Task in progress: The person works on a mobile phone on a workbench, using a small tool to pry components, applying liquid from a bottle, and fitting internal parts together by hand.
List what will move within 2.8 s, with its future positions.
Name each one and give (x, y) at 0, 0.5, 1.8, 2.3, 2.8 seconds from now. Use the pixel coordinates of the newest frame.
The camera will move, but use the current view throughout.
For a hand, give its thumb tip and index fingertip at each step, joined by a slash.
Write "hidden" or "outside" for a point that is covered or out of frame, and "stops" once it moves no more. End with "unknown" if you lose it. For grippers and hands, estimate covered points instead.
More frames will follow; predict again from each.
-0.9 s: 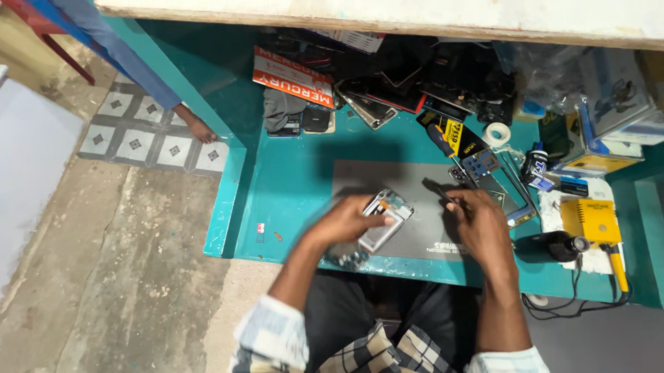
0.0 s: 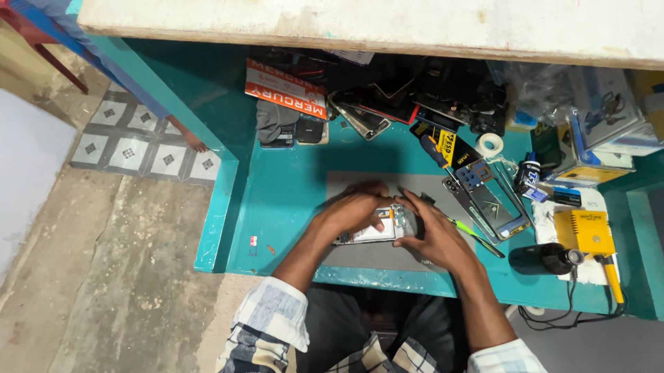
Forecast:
left hand: (377, 230)/(398, 204) (366, 245)/(364, 203) (367, 235)/(368, 213) stops
right hand: (394, 246)/(403, 186) (387, 245)/(401, 193) (405, 210)/(395, 213) stops

